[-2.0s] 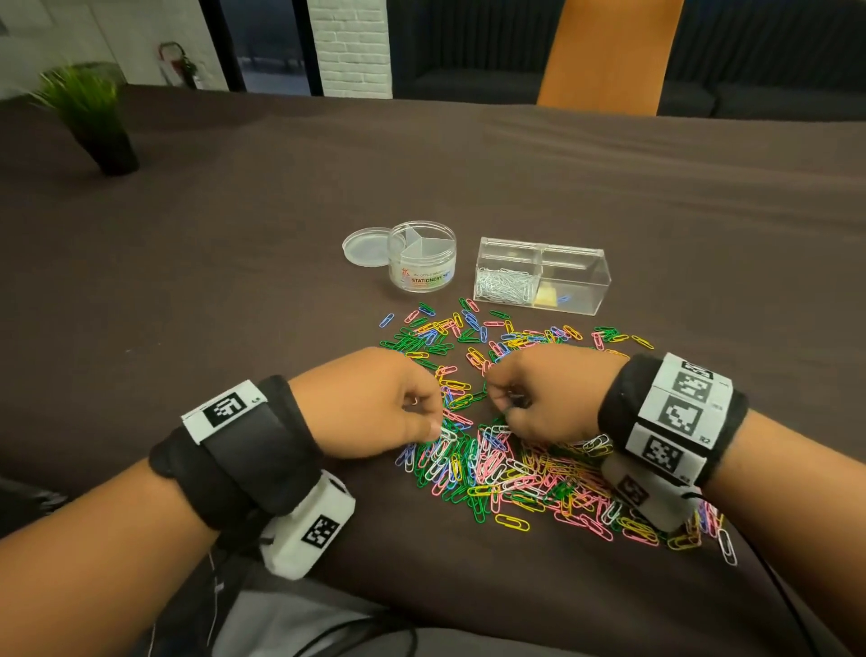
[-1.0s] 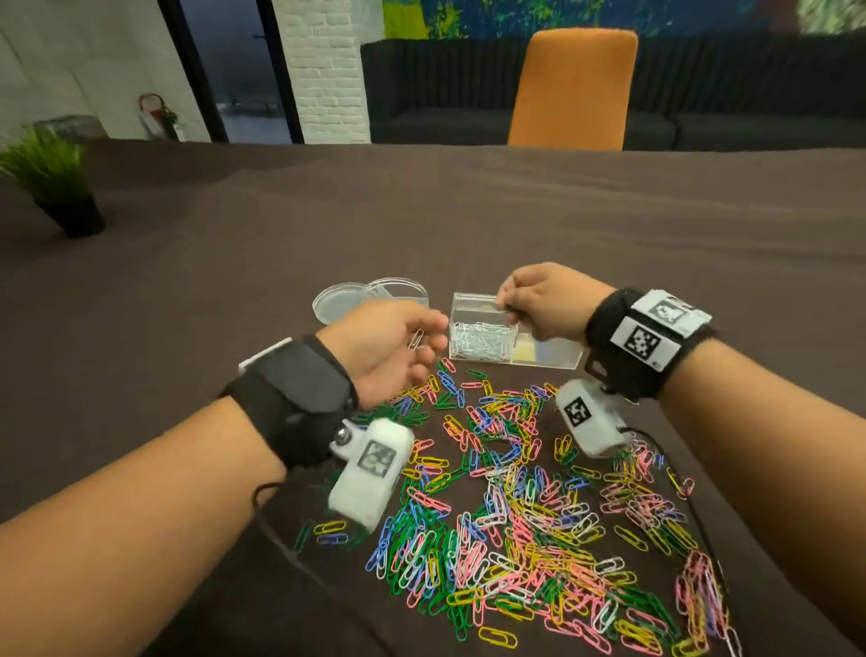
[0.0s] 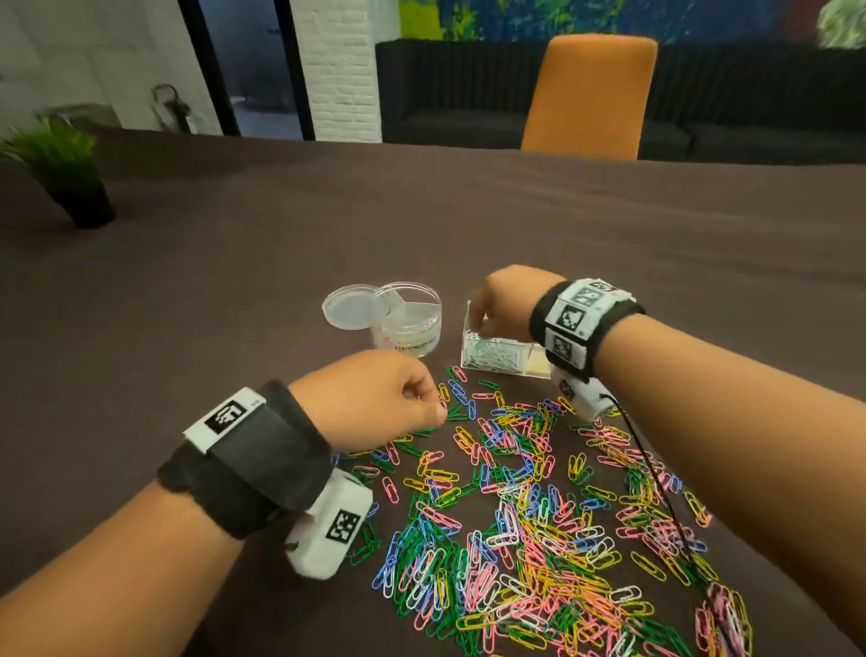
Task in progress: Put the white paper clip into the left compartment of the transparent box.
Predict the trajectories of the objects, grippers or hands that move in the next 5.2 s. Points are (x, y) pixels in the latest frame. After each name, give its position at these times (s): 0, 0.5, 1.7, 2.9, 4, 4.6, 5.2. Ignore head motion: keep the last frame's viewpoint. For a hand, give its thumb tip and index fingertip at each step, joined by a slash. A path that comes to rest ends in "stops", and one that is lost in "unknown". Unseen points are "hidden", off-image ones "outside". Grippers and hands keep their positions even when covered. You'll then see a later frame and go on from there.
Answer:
left hand: (447, 411)/(433, 412) (411, 408)/(397, 408) (414, 420)/(400, 418) (412, 544)/(399, 529) (374, 529)/(360, 519) (389, 489)/(405, 470) (408, 505)/(425, 521)
right hand: (481, 329)/(474, 332) (480, 335)/(483, 326) (444, 289)/(435, 292) (538, 473)/(507, 479) (507, 469)/(494, 463) (514, 476)/(507, 498) (483, 523)/(486, 510)

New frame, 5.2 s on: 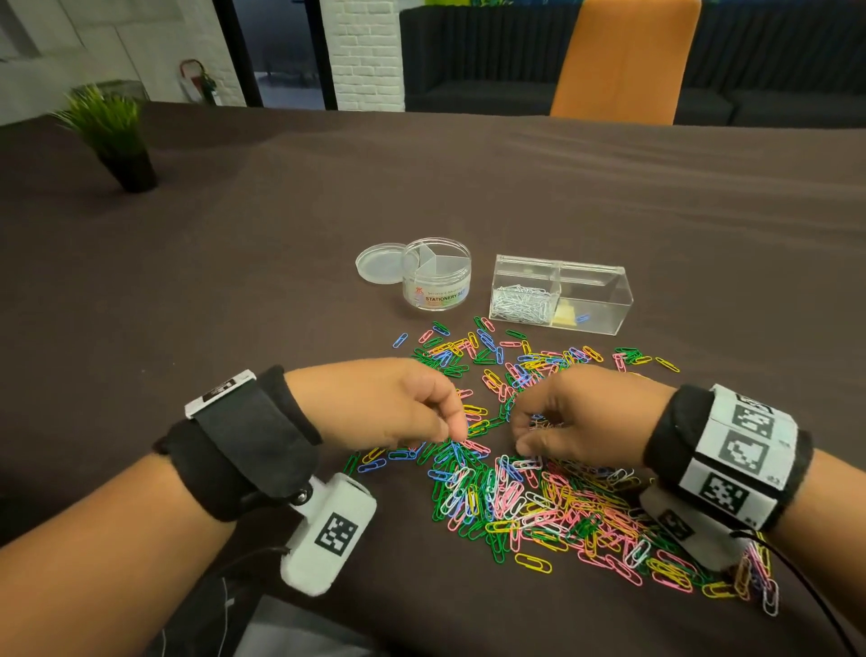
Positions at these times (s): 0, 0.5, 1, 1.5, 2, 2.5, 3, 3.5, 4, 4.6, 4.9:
small bunch of white paper clips: hidden hidden (431, 365) hidden hidden hidden hidden hidden (448, 452) (447, 431) (446, 421)
small bunch of white paper clips: hidden hidden (563, 384) (551, 408) (539, 431) hidden hidden hidden hidden (561, 410) (565, 408)
left hand: (443, 425)/(459, 438) (448, 455)/(431, 451) (441, 363)/(414, 371) (460, 490)/(444, 465) (434, 445)/(431, 448) (478, 379)/(447, 396) (460, 432)/(476, 439) (444, 426)/(450, 433) (447, 448)/(453, 433) (447, 439)/(449, 429) (457, 430)/(437, 428)
right hand: (511, 446)/(513, 437) (526, 445)/(529, 442) (571, 391)/(550, 391) (528, 409)/(534, 411) (528, 456)/(551, 430) (569, 392)/(546, 405) (515, 426)/(515, 424) (506, 465)/(507, 463) (507, 472)/(515, 460) (538, 459)/(549, 445) (550, 428)/(544, 432)

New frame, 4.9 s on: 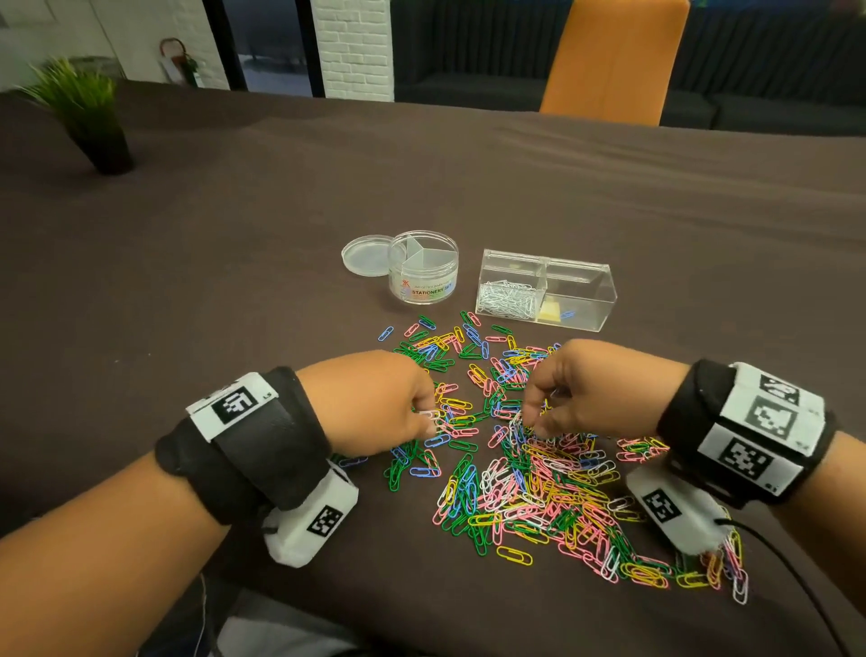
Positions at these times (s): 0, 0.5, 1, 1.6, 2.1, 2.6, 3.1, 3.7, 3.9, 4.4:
small bunch of white paper clips: (430, 415) (423, 361) (417, 309) hidden hidden hidden hidden hidden hidden hidden
white paper clip: hidden (460, 389) (573, 236) (524, 247) (519, 256) (516, 262) (503, 226) hidden hidden hidden
small bunch of white paper clips: (548, 402) (566, 333) (583, 268) hidden hidden hidden hidden hidden hidden hidden
left hand: (441, 423)/(421, 421) (466, 395)/(443, 401) (436, 285)/(437, 297) (502, 183)/(519, 225) (487, 280)/(502, 274) (487, 289)/(497, 290) (486, 295)/(497, 290) (502, 432)/(486, 422) (471, 423)/(463, 414) (514, 421)/(498, 412)
right hand: (533, 422)/(527, 425) (462, 391)/(473, 392) (586, 250)/(586, 249) (535, 238)/(512, 240) (550, 224)/(536, 237) (523, 247)/(527, 250) (510, 222)/(517, 235) (529, 420)/(511, 423) (536, 414)/(533, 421) (537, 411)/(534, 412)

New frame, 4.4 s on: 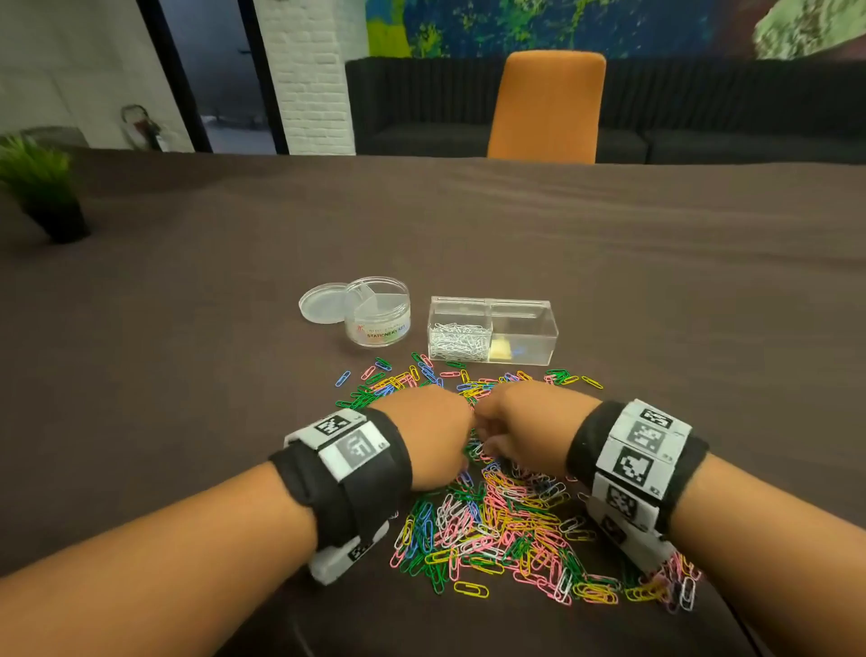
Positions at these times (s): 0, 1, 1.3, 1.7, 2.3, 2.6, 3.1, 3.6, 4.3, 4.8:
small bunch of white paper clips: hidden hidden hidden hidden (385, 480) (362, 416) hidden hidden hidden hidden
left hand: (468, 454)/(453, 447) (462, 464)/(445, 453) (421, 495)/(407, 484) (443, 505)/(422, 487) (390, 466)/(384, 475) (358, 426)/(342, 434) (397, 501)/(382, 503) (377, 504)/(394, 493) (385, 514)/(382, 504) (373, 441)/(342, 457)
right hand: (489, 441)/(487, 443) (487, 421)/(492, 431) (522, 402)/(514, 408) (457, 473)/(452, 484) (442, 506)/(443, 504) (446, 462)/(457, 468) (442, 504)/(447, 504) (447, 493)/(447, 500) (461, 508)/(467, 513) (500, 399)/(467, 393)

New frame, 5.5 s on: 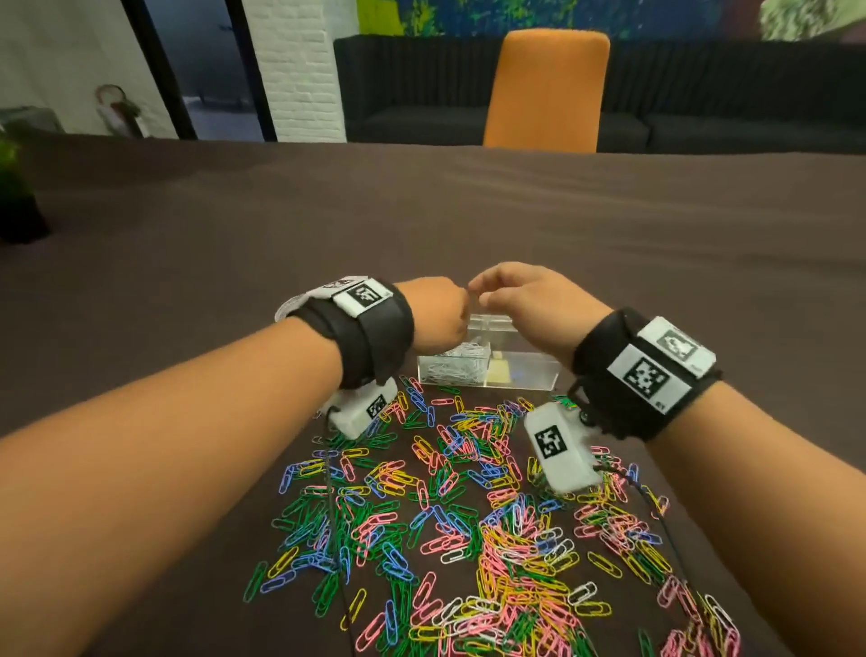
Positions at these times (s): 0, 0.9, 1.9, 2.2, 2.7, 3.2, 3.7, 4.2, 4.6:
left hand: (458, 322)/(449, 338) (461, 556)/(444, 539) (423, 517)/(447, 519) (446, 475)/(447, 504) (429, 553)/(424, 524) (473, 455)/(493, 478) (517, 477)/(498, 478) (516, 477)/(504, 461) (494, 445)/(491, 449)
right hand: (485, 298)/(470, 294) (519, 540)/(507, 530) (561, 484)/(543, 480) (591, 517)/(587, 524) (588, 528)/(610, 531) (579, 505)/(577, 497) (575, 511)/(579, 517) (543, 516)/(549, 497) (561, 483)/(572, 493)

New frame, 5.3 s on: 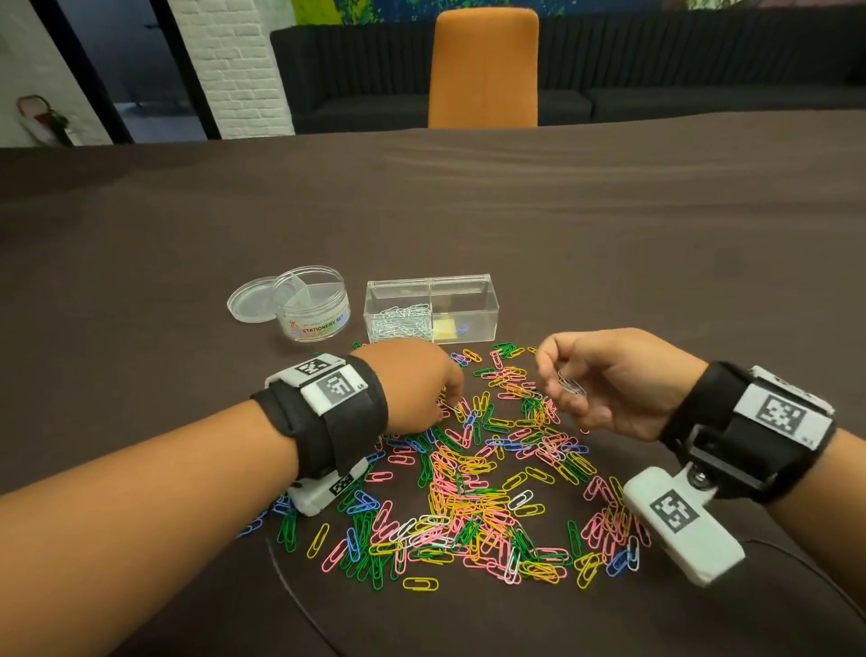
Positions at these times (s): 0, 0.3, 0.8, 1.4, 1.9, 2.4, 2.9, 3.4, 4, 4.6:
small bunch of white paper clips: (571, 386) hidden hidden hidden hidden (539, 416) (503, 448) (463, 483) hidden hidden
left hand: (448, 408)/(461, 398) (431, 396)/(428, 402) (453, 407)/(446, 406) (453, 427)/(451, 438) (424, 437)/(410, 434) (445, 445)/(445, 441) (452, 453)/(451, 446) (409, 383)/(397, 384) (421, 522)/(411, 502) (370, 297)/(371, 291)
right hand: (565, 384)/(542, 376) (559, 412)/(539, 410) (516, 487)/(523, 481) (518, 487)/(511, 481) (528, 500)/(529, 502) (550, 427)/(529, 437) (516, 437)/(521, 441) (442, 489)/(442, 496) (444, 462)/(454, 461) (424, 256)/(419, 262)

